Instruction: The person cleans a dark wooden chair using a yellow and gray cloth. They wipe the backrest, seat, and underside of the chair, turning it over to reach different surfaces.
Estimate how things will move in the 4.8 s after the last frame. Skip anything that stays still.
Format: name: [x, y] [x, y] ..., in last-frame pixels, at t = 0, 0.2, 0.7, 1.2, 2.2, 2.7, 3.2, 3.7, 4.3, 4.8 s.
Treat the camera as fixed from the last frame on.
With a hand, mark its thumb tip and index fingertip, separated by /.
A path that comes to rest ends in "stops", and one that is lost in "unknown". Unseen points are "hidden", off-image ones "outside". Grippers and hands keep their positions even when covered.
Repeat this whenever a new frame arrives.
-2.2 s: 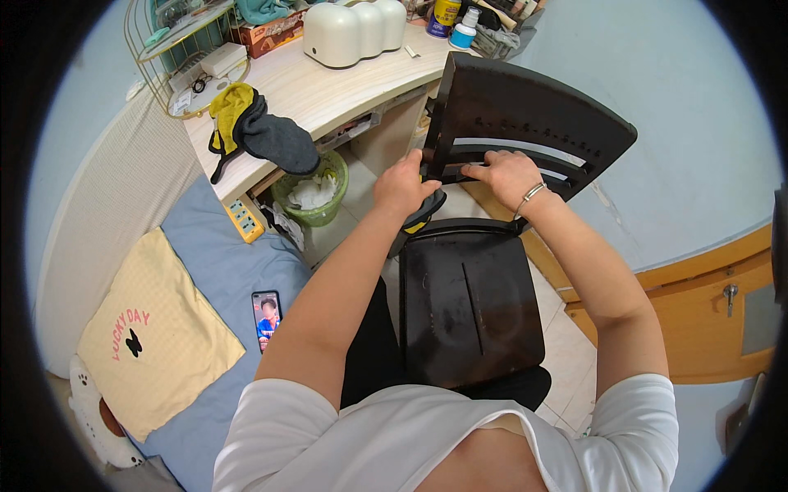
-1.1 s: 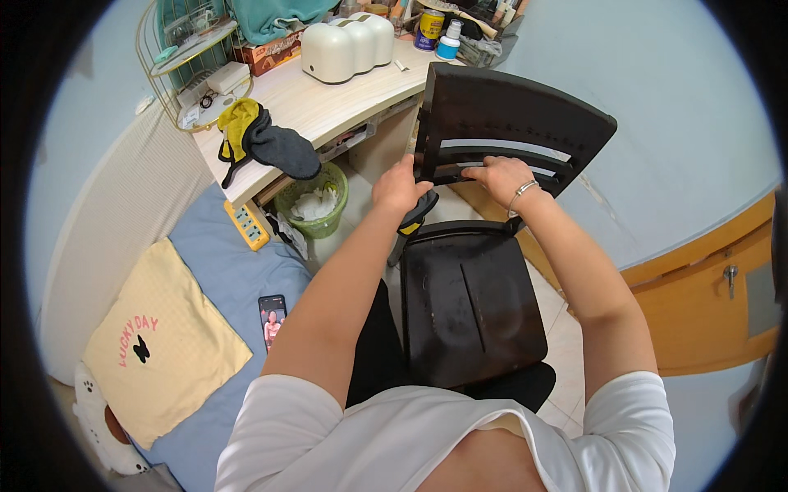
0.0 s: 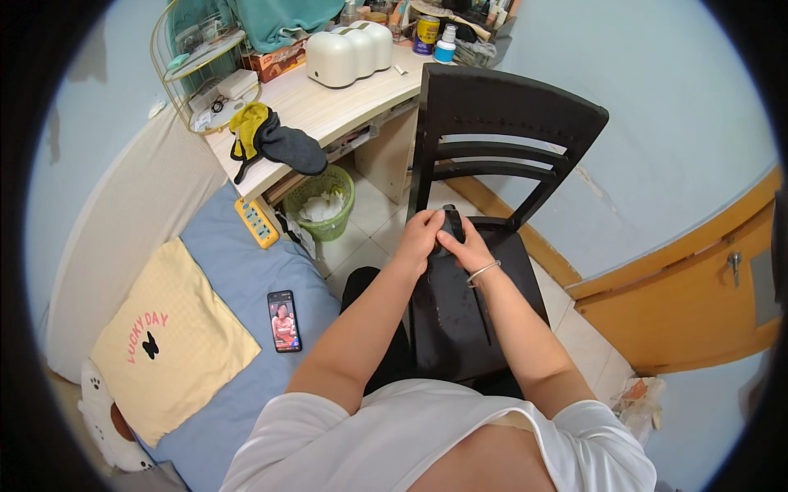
yellow and gray cloth: [448, 231] [464, 214] [427, 239] [456, 241] [469, 227] [454, 221] [435, 218] [544, 210] [423, 193] [468, 195]
small black-handled metal scraper: [451, 212] [495, 198] [449, 214] [485, 208] hidden hidden hidden hidden hidden hidden
left hand: [440, 212]/[442, 217] [441, 204]/[443, 203] [404, 211]/[404, 208] [452, 235]/[442, 222] [436, 160]/[423, 144] [433, 159]/[421, 144] [430, 163]/[417, 144] [428, 161]/[417, 144] [420, 167]/[412, 144] [423, 169]/[410, 143]
right hand: [445, 228]/[451, 214] [476, 208]/[478, 196] [442, 225]/[435, 217] [466, 217]/[465, 213] [466, 183]/[456, 169] [476, 182]/[466, 169] [459, 184]/[448, 171] [548, 190]/[547, 180] [431, 155]/[438, 151] [474, 153]/[483, 154]

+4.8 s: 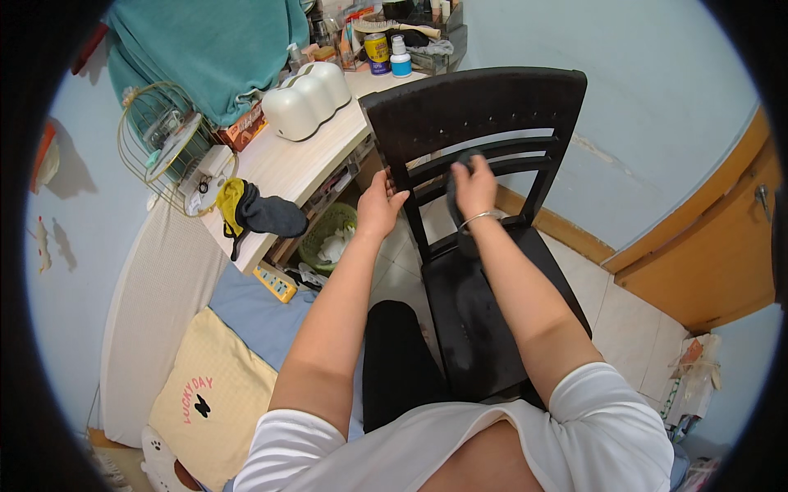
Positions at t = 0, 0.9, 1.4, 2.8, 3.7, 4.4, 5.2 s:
yellow and gray cloth: [461, 209] [440, 212] [458, 244] [376, 230] stops
small black-handled metal scraper: hidden hidden [473, 229] [434, 178] [437, 169] [414, 185] [435, 166]
left hand: [406, 196]/[387, 173] [402, 193]/[384, 173] [429, 235]/[424, 231] [398, 175]/[379, 161] stops
right hand: [454, 163]/[464, 161] [448, 161]/[459, 158] [458, 221]/[456, 227] [424, 184]/[432, 172] [423, 181]/[431, 169] [414, 187]/[423, 176] [426, 177]/[431, 167]

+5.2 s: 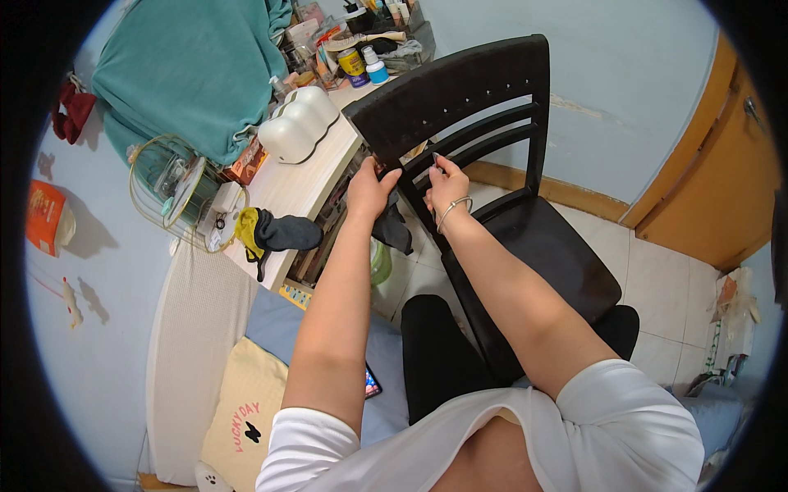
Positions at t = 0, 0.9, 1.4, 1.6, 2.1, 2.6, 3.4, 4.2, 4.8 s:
small black-handled metal scraper: [435, 159] [425, 168] [456, 146] [440, 152] [481, 135] [493, 131] [525, 119] [586, 154] [625, 182]
right hand: [428, 170]/[431, 160] [425, 174]/[428, 163] [446, 153]/[452, 145] [438, 156]/[444, 147] [473, 136]/[477, 131] [484, 132]/[489, 127] [510, 118]/[514, 115] [603, 149]/[605, 141] [624, 190]/[629, 175]

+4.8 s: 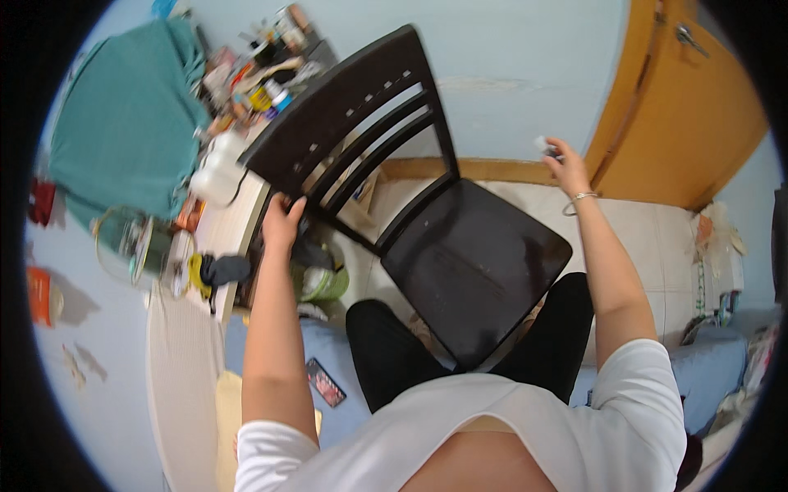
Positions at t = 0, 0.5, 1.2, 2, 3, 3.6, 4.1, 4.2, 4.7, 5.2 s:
yellow and gray cloth: [310, 252] [372, 277] [417, 305] [437, 286] stops
small black-handled metal scraper: [547, 149] [462, 234] [434, 296] [465, 250] [392, 239] [405, 257] [460, 189] [459, 185] hidden hidden
left hand: [305, 200]/[288, 197] [351, 248]/[350, 250] [410, 278]/[408, 276] [446, 296]/[443, 279] [347, 214]/[325, 211] [347, 214]/[326, 211] [344, 215]/[321, 213] stops
right hand: [546, 158]/[550, 140] [466, 244]/[465, 235] [441, 303]/[432, 286] [467, 258]/[464, 249] [402, 229]/[394, 234] [415, 252]/[403, 255] [457, 195]/[461, 186] [454, 191]/[461, 183] [443, 186]/[436, 184] [438, 182]/[434, 176]

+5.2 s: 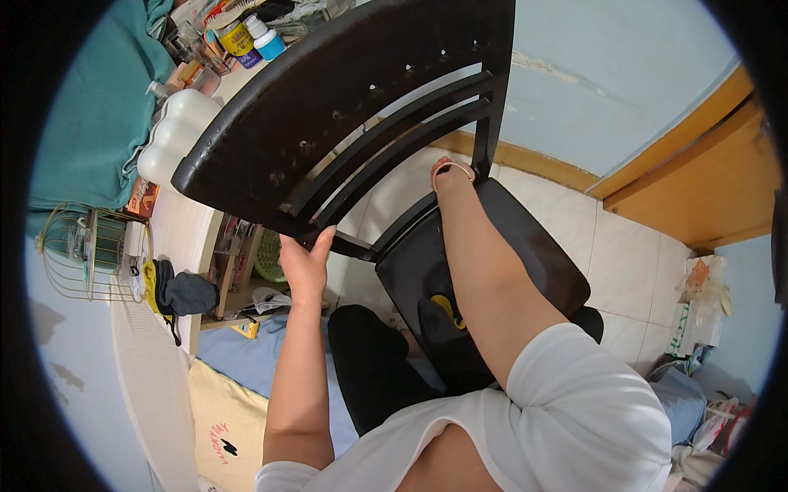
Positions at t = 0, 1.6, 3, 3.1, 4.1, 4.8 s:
yellow and gray cloth: [441, 315] [441, 315] [470, 199] [468, 198] [469, 200] [486, 200]
small black-handled metal scraper: hidden [501, 221] [581, 264] [582, 263] [577, 262] [572, 259]
left hand: [332, 226]/[302, 212] [334, 215]/[303, 208] [449, 169]/[442, 165] [451, 167]/[444, 163] [454, 172]/[443, 169] [468, 197]/[478, 191]
right hand: [454, 167]/[450, 160] [495, 223]/[490, 223] [575, 269]/[569, 271] [575, 270]/[569, 271] [571, 271]/[566, 270] [566, 268]/[562, 269]

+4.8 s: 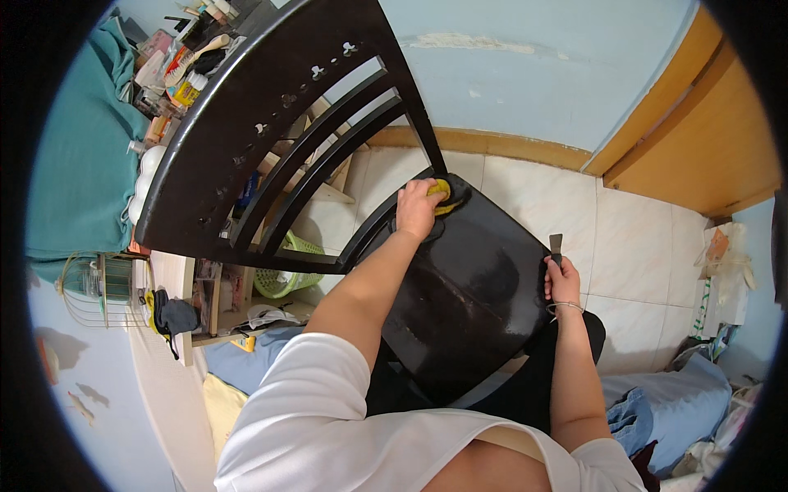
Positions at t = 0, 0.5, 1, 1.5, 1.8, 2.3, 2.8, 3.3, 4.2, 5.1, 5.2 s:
yellow and gray cloth: [441, 199] [436, 210] [403, 233] [390, 249] [393, 257] [401, 277] [408, 246] [488, 205] [412, 287] [477, 311] [475, 315]
small black-handled metal scraper: [555, 250] [556, 251] [555, 247] [558, 248] [558, 248] [555, 248] [554, 252] [550, 254] [552, 254] [536, 286] [540, 282]
left hand: [430, 198]/[440, 190] [422, 179]/[422, 169] [371, 228]/[370, 227] [351, 253]/[349, 256] [368, 272]/[366, 272] [382, 297]/[363, 288] [377, 249]/[375, 248] [463, 190]/[459, 185] [395, 313]/[392, 304] [449, 331]/[445, 323] [452, 335]/[446, 320]
right hand: [549, 261]/[545, 262] [549, 262]/[544, 263] [549, 256]/[544, 259] [552, 256]/[547, 261] [551, 257]/[547, 261] [549, 257]/[546, 261] [549, 261]/[545, 264] [546, 265]/[541, 268] [546, 265]/[544, 270] [537, 299]/[546, 287] [540, 297]/[547, 287]

